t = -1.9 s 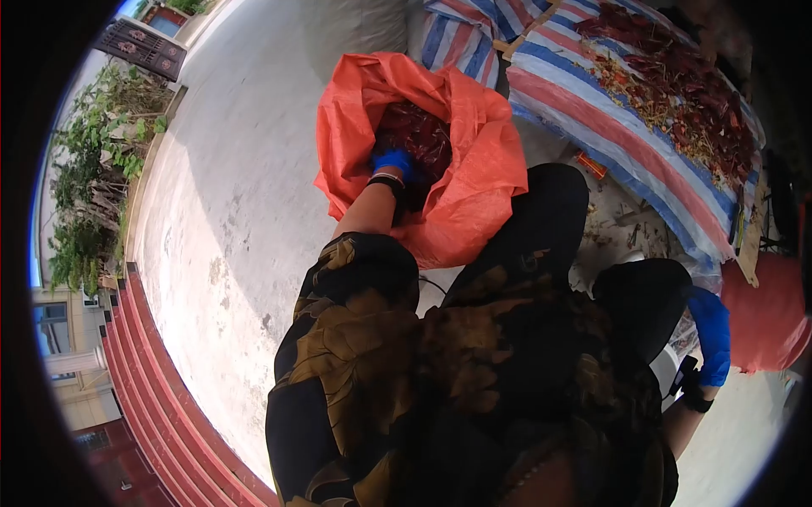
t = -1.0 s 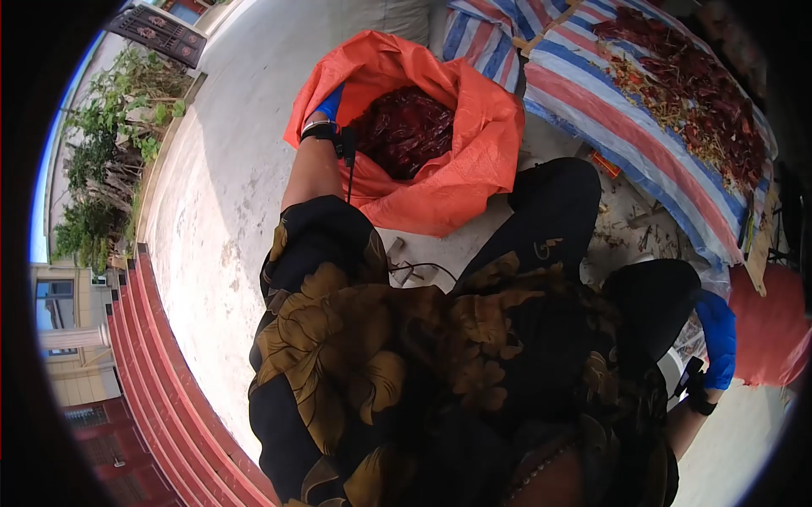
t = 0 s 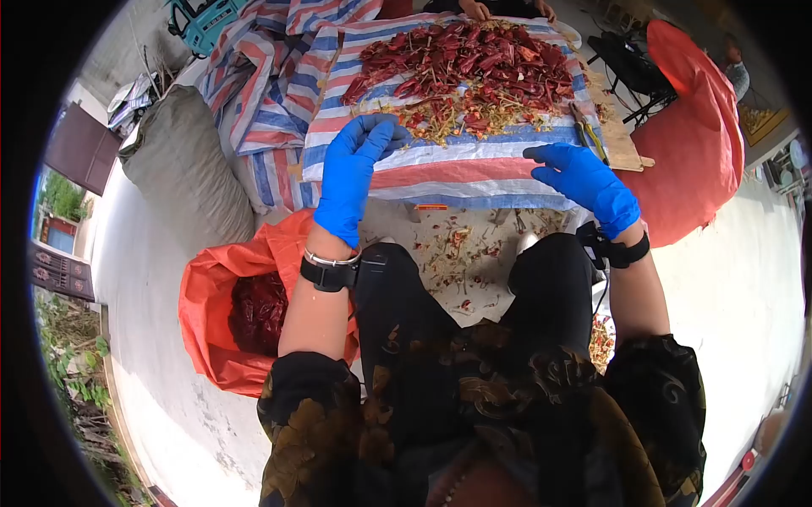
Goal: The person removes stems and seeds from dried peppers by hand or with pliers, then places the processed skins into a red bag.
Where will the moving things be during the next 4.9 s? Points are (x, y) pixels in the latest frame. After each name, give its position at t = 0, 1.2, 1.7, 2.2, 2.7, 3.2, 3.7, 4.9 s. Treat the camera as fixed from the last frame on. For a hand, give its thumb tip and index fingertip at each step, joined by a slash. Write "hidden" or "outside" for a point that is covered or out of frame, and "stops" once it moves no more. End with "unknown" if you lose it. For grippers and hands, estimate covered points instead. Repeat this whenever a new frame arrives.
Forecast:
dried red pepper: hidden (540, 50) (456, 74) (441, 85) (437, 85) (460, 90) (465, 96) (412, 97)
left hand: (386, 125)/(393, 120) (467, 101)/(473, 101) (465, 102)/(468, 102) (440, 87)/(435, 85) (433, 91)/(425, 83) (472, 103)/(464, 80) (474, 96)/(468, 97) (423, 86)/(420, 91)
right hand: (537, 171)/(531, 154) (533, 60)/(543, 62) (469, 85)/(467, 69) (455, 110)/(449, 88) (476, 94)/(483, 76) (471, 93)/(473, 84) (478, 88)/(473, 89) (464, 110)/(467, 87)

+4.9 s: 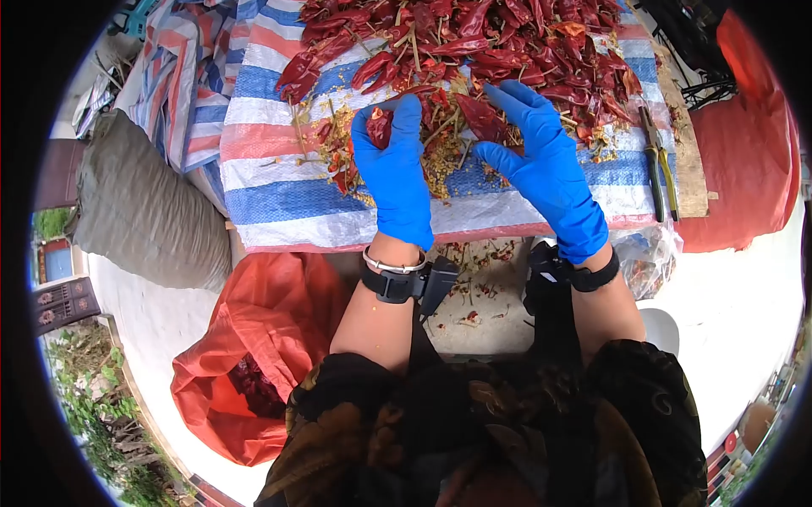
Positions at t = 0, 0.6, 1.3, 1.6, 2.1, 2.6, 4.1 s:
dried red pepper: (379, 127) (476, 147) (480, 150) (475, 163) (473, 155) (471, 147) (466, 141)
dried red pepper: (481, 118) (495, 123) (503, 135) (504, 141) (480, 194) (494, 174) (484, 165)
left hand: (400, 102)/(395, 108) (496, 151)/(492, 102) (515, 160)/(498, 125) (513, 161)/(493, 146) (471, 128)/(494, 144) (510, 152)/(502, 132) (502, 153)/(491, 132)
right hand: (486, 147)/(492, 96) (511, 124)/(498, 123) (507, 125)/(506, 121) (521, 115)/(506, 117) (507, 122)/(499, 113) (512, 122)/(509, 115) (534, 103)/(528, 106)

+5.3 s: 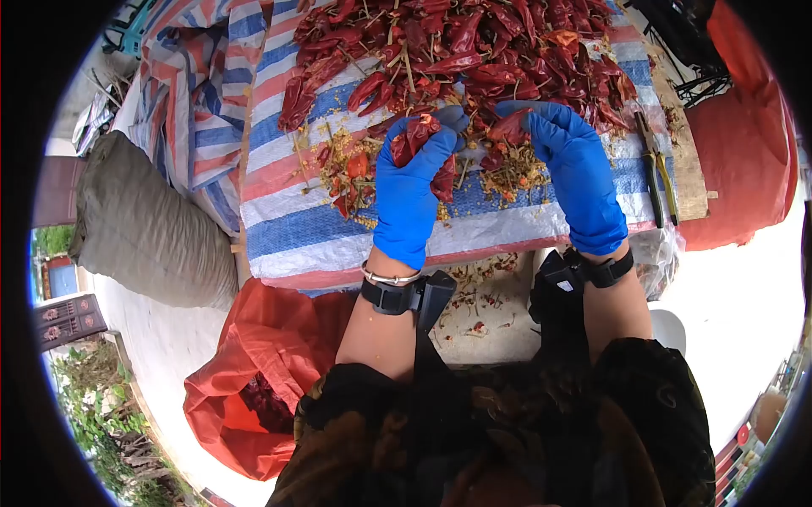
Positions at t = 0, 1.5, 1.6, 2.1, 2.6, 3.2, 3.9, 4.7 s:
dried red pepper: (406, 143) (423, 146) (422, 145) (430, 150) (393, 146) (391, 131) (418, 135) (427, 138)
dried red pepper: (443, 175) (457, 185) (458, 184) (463, 195) (448, 183) (438, 167) (457, 171) (459, 173)
dried red pepper: (510, 127) (441, 136) (440, 135) (448, 140) (426, 127) (412, 117) (437, 118) (446, 127)
left hand: (446, 132)/(439, 120) (474, 145)/(445, 118) (472, 145)/(445, 119) (475, 146)/(468, 136) (417, 134)/(433, 122) (422, 125)/(422, 116) (464, 129)/(444, 112) (469, 129)/(453, 107)
right hand: (530, 120)/(517, 109) (492, 153)/(494, 125) (492, 151)/(501, 124) (497, 155)/(500, 141) (545, 124)/(535, 119) (509, 127)/(507, 112) (486, 144)/(482, 130) (504, 135)/(500, 126)

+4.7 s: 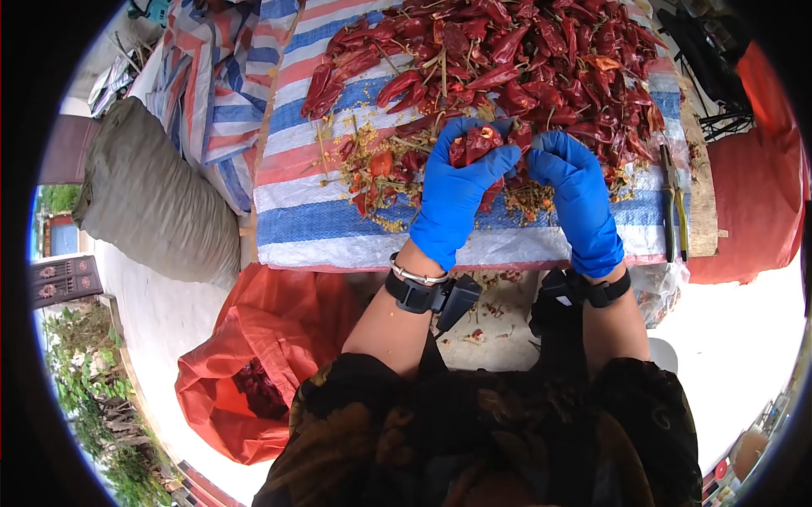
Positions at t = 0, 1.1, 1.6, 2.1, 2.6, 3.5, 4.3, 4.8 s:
dried red pepper: (462, 150) (448, 148) (436, 136) (448, 144) (451, 146) (480, 170) (483, 187) (490, 183)
dried red pepper: (490, 190) (486, 195) (474, 187) (486, 191) (483, 199) hidden hidden hidden
dried red pepper: (482, 141) (465, 135) (457, 128) (462, 136) (463, 137) (503, 164) (508, 184) (514, 179)
long dried red pepper: hidden hidden (582, 126) (579, 115) (508, 150) (528, 191) (528, 209) (531, 212)
left hand: (506, 147)/(491, 121) (483, 144)/(486, 136) (462, 141)/(470, 125) (494, 148)/(486, 131) (491, 155)/(494, 143) (523, 190)/(505, 148) (531, 202)/(523, 174) (539, 199)/(525, 166)
right hand: (537, 156)/(533, 146) (581, 136)/(563, 129) (610, 138)/(616, 116) (595, 136)/(602, 123) (543, 179)/(527, 160) (550, 162)/(544, 150) (554, 157)/(534, 157) (580, 151)/(569, 146)

